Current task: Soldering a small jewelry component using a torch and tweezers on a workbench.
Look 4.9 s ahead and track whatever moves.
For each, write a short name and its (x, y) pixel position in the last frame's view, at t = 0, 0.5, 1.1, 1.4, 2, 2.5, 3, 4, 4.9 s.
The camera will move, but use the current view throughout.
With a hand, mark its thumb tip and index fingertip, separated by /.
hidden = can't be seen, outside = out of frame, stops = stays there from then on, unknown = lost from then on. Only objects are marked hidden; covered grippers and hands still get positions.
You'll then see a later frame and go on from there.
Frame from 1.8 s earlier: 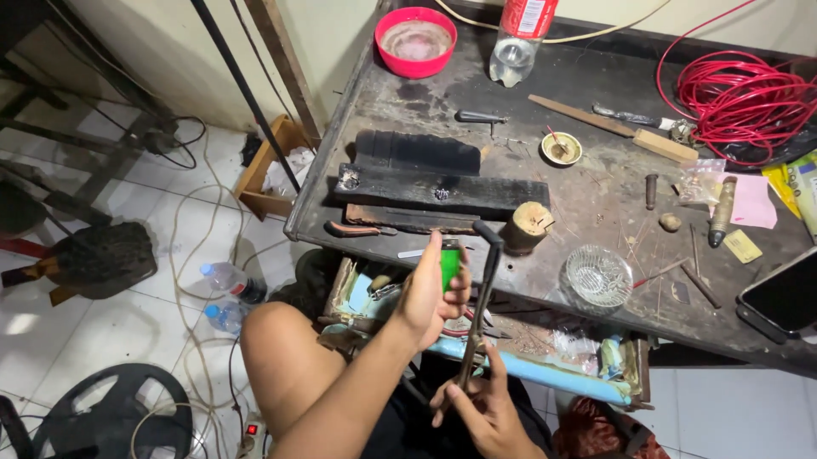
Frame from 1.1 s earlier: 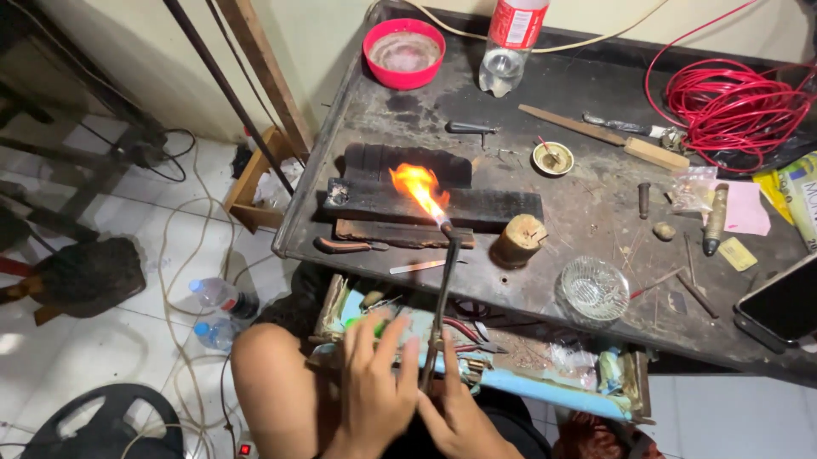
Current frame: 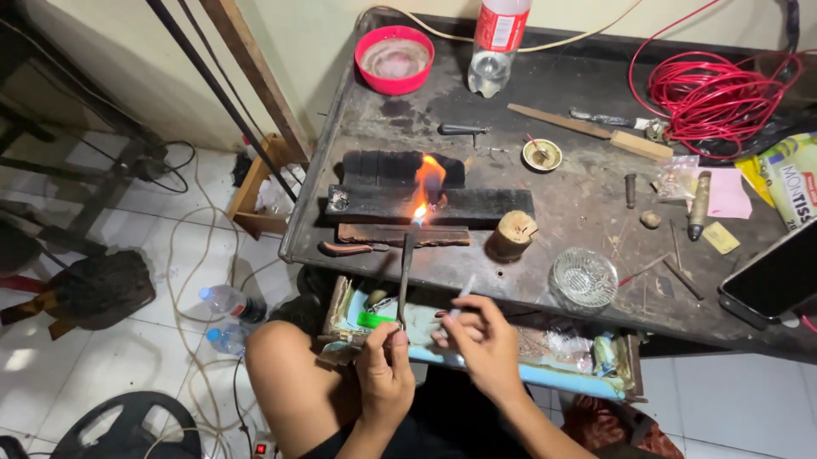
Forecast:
steel tweezers: (460, 301) (539, 331) (507, 300) (480, 241) (459, 222) (460, 225) (460, 226) (454, 222) (453, 222)
right hand: (446, 319)/(453, 307) (528, 355)/(529, 342) (506, 313)/(509, 306) (486, 253)/(488, 251) (465, 237)/(467, 237) stops

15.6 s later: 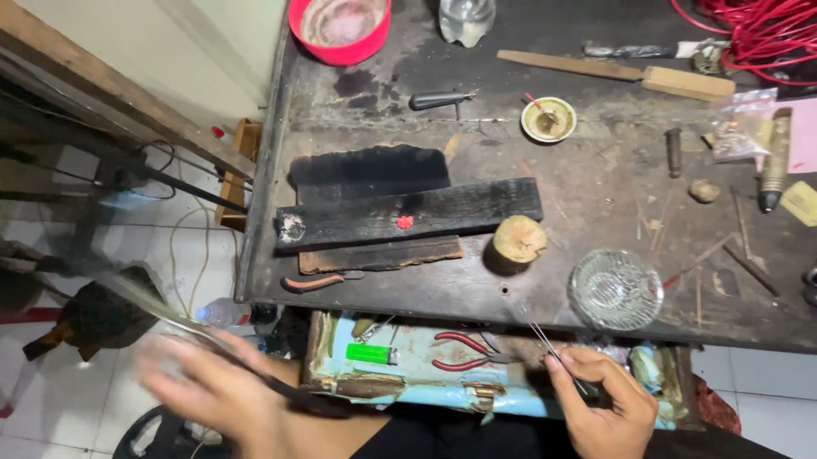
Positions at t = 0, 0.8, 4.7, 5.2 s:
steel tweezers: (546, 342) (574, 420) (351, 210) (352, 210)
left hand: (183, 340)/(179, 329) (202, 286)/(203, 282) (326, 209)/(343, 214) (328, 210)/(342, 210)
right hand: (552, 356)/(564, 376) (577, 426)/(596, 458) unknown

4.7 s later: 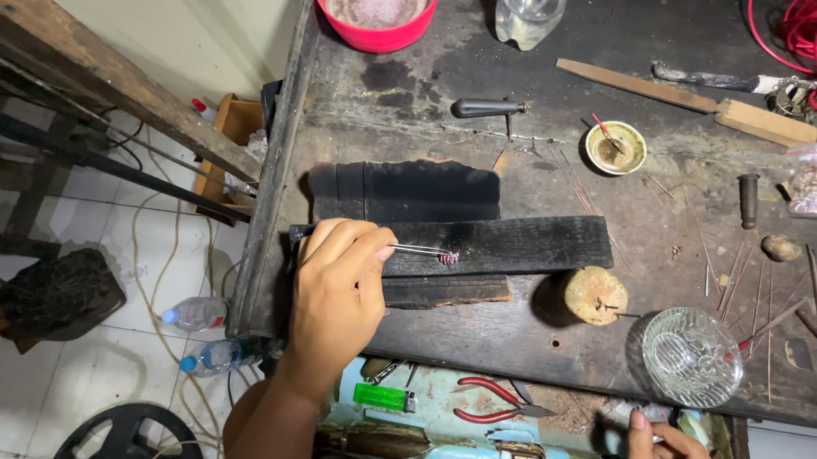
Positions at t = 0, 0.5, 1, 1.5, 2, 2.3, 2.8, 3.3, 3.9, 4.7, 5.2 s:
steel tweezers: (405, 247) (406, 247) (412, 245) (588, 426) (593, 406) (571, 390) (570, 393) (571, 395) (572, 396) (512, 404) (407, 389)
round cut-glass dish: (691, 357) (691, 357) (691, 357) (691, 357) (615, 368) (594, 370) (592, 373) (594, 372) (596, 372) (639, 365) (692, 350)
left hand: (373, 244)/(393, 251) (376, 245)/(392, 246) (380, 250)/(391, 247) (598, 430)/(589, 418) (599, 409)/(594, 396) (580, 392)/(574, 383) (579, 395)/(573, 387) (580, 396)/(574, 389) (582, 396)/(574, 389) (524, 394)/(520, 387) (407, 389)/(408, 387)

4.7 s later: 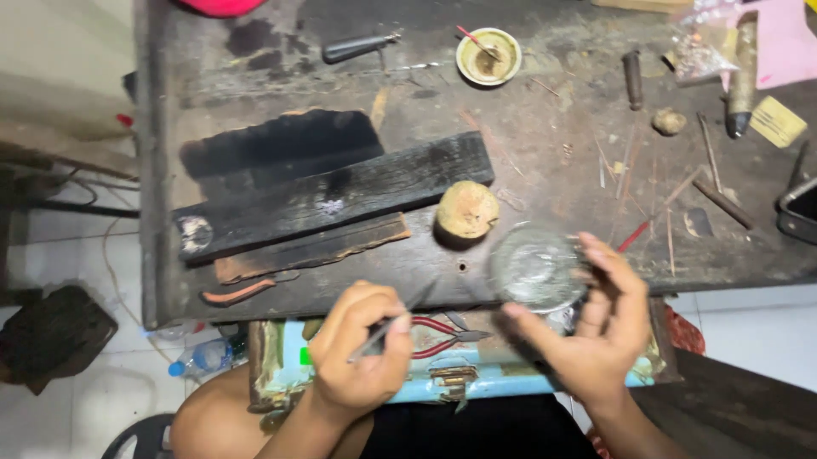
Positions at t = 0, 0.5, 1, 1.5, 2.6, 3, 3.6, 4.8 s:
steel tweezers: (387, 328) (305, 337) (305, 340) (358, 308) (350, 311) (353, 312) (365, 312) (357, 289)
round cut-glass dish: (539, 268) (597, 244) stops
left hand: (396, 315)/(396, 311) (305, 338)/(306, 336) (303, 349)/(304, 347) (360, 317)/(379, 331) (351, 318)/(369, 333) (354, 318)/(374, 342) (367, 324)/(383, 356) (359, 293)/(355, 289)

